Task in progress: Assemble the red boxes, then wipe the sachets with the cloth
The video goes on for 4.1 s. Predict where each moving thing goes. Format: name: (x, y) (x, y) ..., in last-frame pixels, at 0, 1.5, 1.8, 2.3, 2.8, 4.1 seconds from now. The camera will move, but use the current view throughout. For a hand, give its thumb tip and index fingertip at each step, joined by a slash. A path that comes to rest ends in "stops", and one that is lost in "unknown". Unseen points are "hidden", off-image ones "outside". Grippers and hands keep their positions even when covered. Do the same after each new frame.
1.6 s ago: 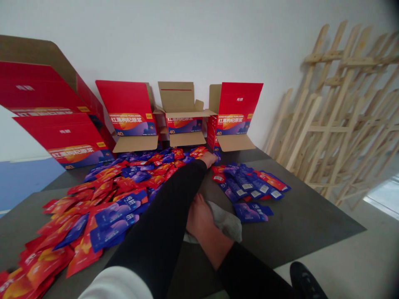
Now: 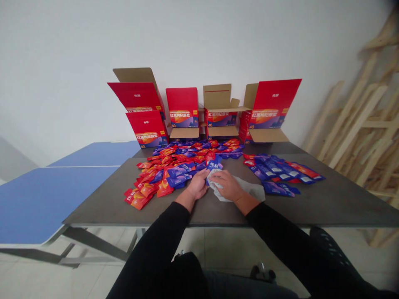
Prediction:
blue sachet: (214, 168) (212, 181) (215, 178) (205, 168) (203, 166) (211, 170)
left hand: (213, 170)/(211, 171) (214, 167)/(222, 174) (217, 172)/(219, 176) (203, 166)/(207, 166) (207, 165)/(202, 163) (208, 164)/(217, 172)
right hand: (214, 184)/(207, 181) (218, 175)/(213, 169) (226, 168)/(223, 163) (225, 168)/(222, 164) (215, 184)/(207, 179) (213, 191)/(202, 189)

